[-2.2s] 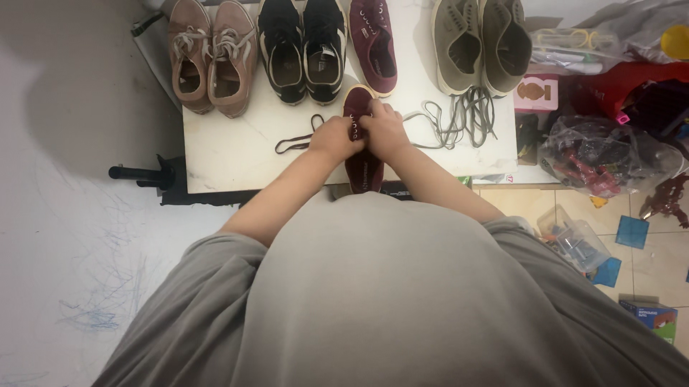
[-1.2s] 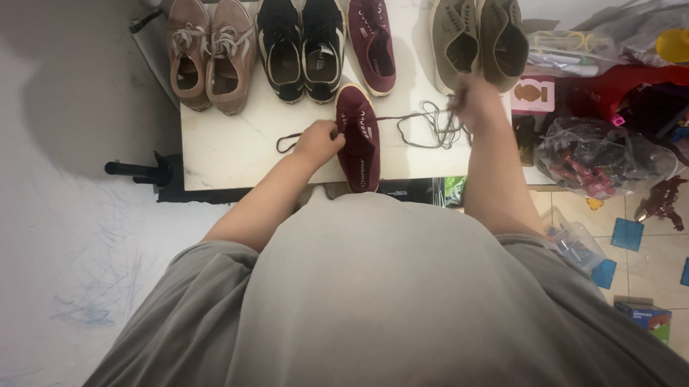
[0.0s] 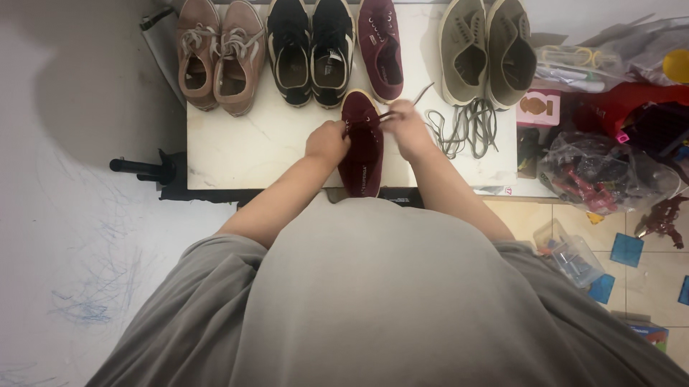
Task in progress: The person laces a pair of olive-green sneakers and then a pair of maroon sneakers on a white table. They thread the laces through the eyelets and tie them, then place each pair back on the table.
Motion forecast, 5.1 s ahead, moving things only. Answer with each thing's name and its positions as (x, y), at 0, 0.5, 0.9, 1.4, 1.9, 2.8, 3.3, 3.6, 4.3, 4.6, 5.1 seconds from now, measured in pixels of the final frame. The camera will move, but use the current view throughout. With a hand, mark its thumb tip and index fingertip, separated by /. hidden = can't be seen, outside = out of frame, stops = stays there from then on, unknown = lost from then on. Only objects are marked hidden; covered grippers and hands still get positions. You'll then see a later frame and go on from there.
maroon shoelace: (390, 115) (434, 109) (394, 131) (410, 116) (411, 114) (394, 104) (400, 73) (345, 134) (406, 116) (384, 104) (427, 90)
left hand: (347, 137)/(343, 133) (346, 140)/(340, 139) (351, 138)/(354, 116) (353, 149)/(347, 135) (347, 153)/(351, 140) (346, 152)/(345, 132) (345, 151)/(343, 134) (348, 144)/(346, 132) (343, 137)/(338, 129) (340, 138)/(339, 130) (337, 137)/(335, 130)
right hand: (384, 126)/(391, 114) (513, 61)/(496, 85) (402, 157)/(395, 162) (361, 122)/(355, 119) (355, 123)/(350, 120) (415, 66)/(403, 49) (451, 26)/(444, 23) (354, 134)/(327, 116) (357, 130)/(358, 126) (384, 110)/(382, 99) (511, 31)/(524, 22)

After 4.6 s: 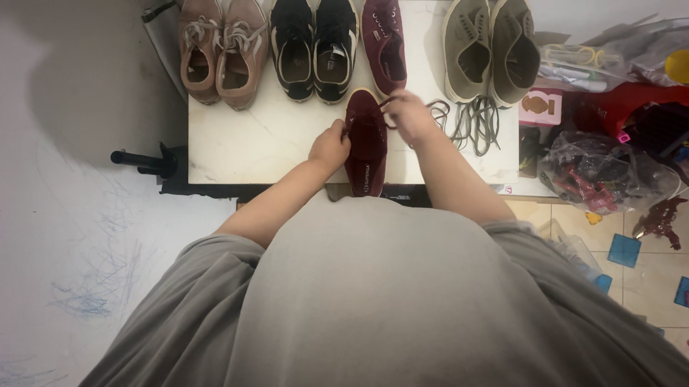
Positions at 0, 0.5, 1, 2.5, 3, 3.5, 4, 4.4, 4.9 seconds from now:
maroon shoelace: (390, 103) (433, 90) (390, 123) hidden hidden (361, 80) (355, 85) stops
left hand: (345, 136)/(344, 129) (341, 136)/(339, 128) (343, 141)/(343, 118) (355, 151)/(356, 125) (360, 148)/(362, 123) (360, 122)/(358, 122) (346, 118)/(351, 117) stops
right hand: (389, 109)/(387, 98) (520, 32)/(532, 23) (399, 119)/(404, 101) unknown

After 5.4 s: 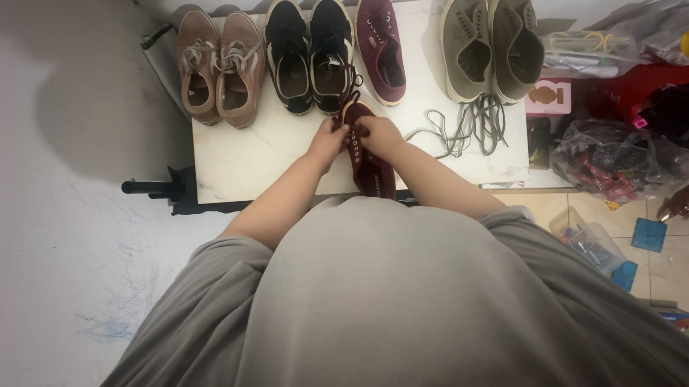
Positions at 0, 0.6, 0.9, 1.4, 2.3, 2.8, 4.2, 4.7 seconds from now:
maroon sneaker: (368, 152) (369, 147) (367, 147) (367, 147) (372, 149) (370, 151) (401, 184) (401, 184)
maroon shoelace: (349, 95) (349, 91) (350, 90) (344, 95) (344, 98) (346, 93) (373, 76) (385, 124)
left hand: (347, 126)/(346, 123) (346, 133)/(341, 130) (342, 134)/(338, 134) (329, 123)/(331, 125) (371, 145)/(360, 124) (358, 145)/(362, 125) (326, 58)/(326, 71) (412, 62)/(429, 55)
right hand: (362, 141)/(358, 128) (391, 133)/(378, 125) (386, 134)/(371, 120) (359, 130)/(353, 124) (374, 127)/(377, 117) (399, 85)/(400, 82) (477, 85)/(482, 82) (395, 101)/(407, 39)

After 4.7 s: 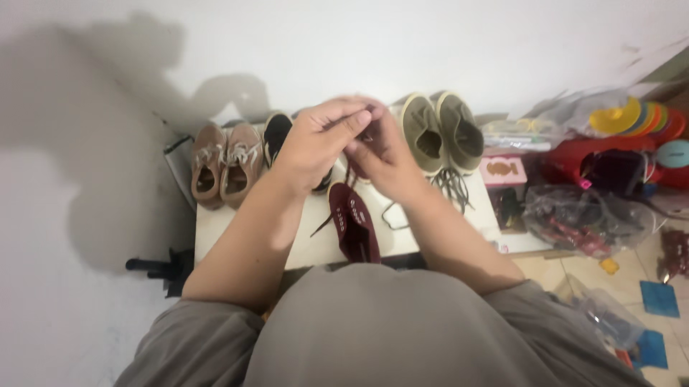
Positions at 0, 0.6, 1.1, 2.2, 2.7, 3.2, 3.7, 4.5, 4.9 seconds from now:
maroon sneaker: (353, 224) (353, 224) (353, 224) (353, 224) (353, 224) (358, 185) (362, 181) (404, 110) (402, 99)
maroon sneaker: (353, 107) (353, 107) (353, 107) (353, 107) (353, 107) (353, 107) (353, 107) (361, 75) (367, 94)
maroon shoelace: (352, 167) (335, 107) (365, 162) (375, 134) (387, 168) (400, 172) (402, 167) (409, 164) (413, 162)
maroon shoelace: (355, 94) (355, 94) (355, 94) (355, 94) (355, 94) (355, 94) (355, 94) (357, 75) (364, 99)
left hand: (364, 117)/(377, 111) (275, 76)/(271, 79) (368, 144)/(370, 75) (368, 128)/(379, 125) (369, 170)/(365, 167) (347, 204)/(327, 179) (340, 194)/(334, 168) (363, 108)/(363, 100) (376, 153)/(367, 145)
right hand: (358, 148)/(362, 101) (383, 123)/(378, 135) (361, 106)/(362, 88) (368, 144)/(372, 117) (389, 175)/(387, 171) (406, 177)/(410, 170) (398, 177)/(407, 163) (424, 161)/(423, 125) (424, 132)/(427, 112)

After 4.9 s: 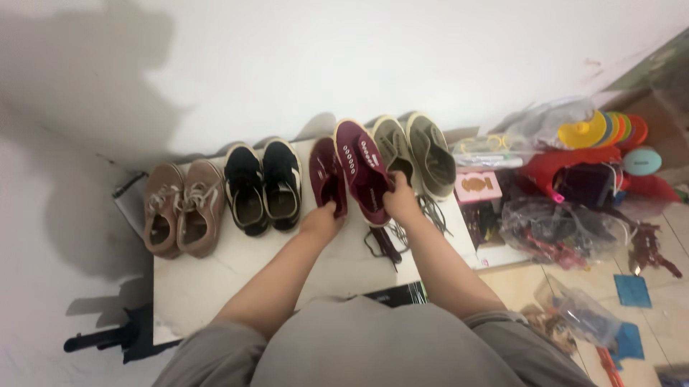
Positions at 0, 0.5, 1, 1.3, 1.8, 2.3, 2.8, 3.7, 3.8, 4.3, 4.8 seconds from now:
maroon sneaker: (364, 173) (354, 170) (352, 157) (353, 166) stops
maroon sneaker: (326, 176) (318, 194) (317, 217) (320, 250) (325, 260) (325, 262) (328, 260) (329, 256) stops
maroon shoelace: (325, 168) (321, 186) (321, 200) (326, 227) (326, 225) (323, 232) (328, 229) (324, 228) (318, 226) (310, 231) (325, 233)
left hand: (343, 219)/(334, 210) (345, 239)/(332, 241) (348, 262)/(334, 260) (348, 286)/(337, 288) (324, 251)/(323, 227) (319, 252)/(318, 239) (329, 252)/(327, 236) (322, 221)/(325, 227) (306, 209)/(312, 212) (306, 219)/(309, 224) (324, 244)/(323, 231)
right hand: (390, 194)/(391, 173) (377, 182)/(378, 171) (371, 169)/(372, 157) (339, 246)/(329, 226) (352, 241)/(343, 229) (343, 248)/(331, 239) (334, 221)/(334, 231) (346, 245)/(333, 230) (349, 245)/(337, 229) (334, 245)/(332, 237) (338, 240)/(332, 235)

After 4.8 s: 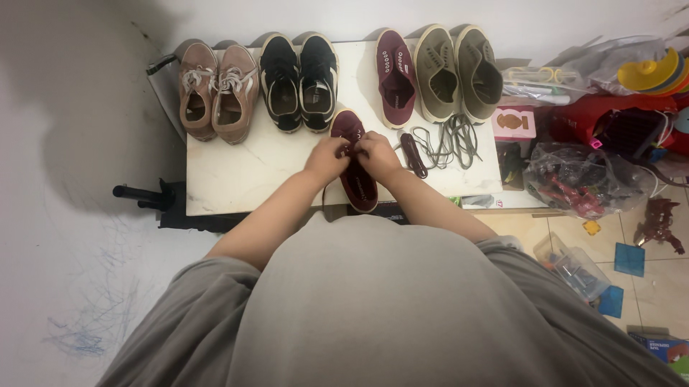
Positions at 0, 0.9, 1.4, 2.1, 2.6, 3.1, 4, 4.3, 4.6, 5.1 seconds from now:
left hand: (347, 157)/(348, 144) (350, 132)/(353, 135) (351, 159)/(342, 139) (316, 132)/(318, 136) (339, 150)/(324, 123) (335, 163)/(345, 153) (349, 159)/(351, 153) (352, 151)/(352, 148) (350, 154)/(350, 152) (357, 136)/(361, 142)
right hand: (360, 156)/(356, 150) (357, 156)/(359, 150) (355, 156)/(358, 149) (368, 158)/(373, 157) (406, 134)/(436, 117) (367, 164)/(359, 150) (358, 174)/(367, 157) (358, 180)/(364, 179) (359, 171)/(367, 157) (364, 168)/(362, 149)

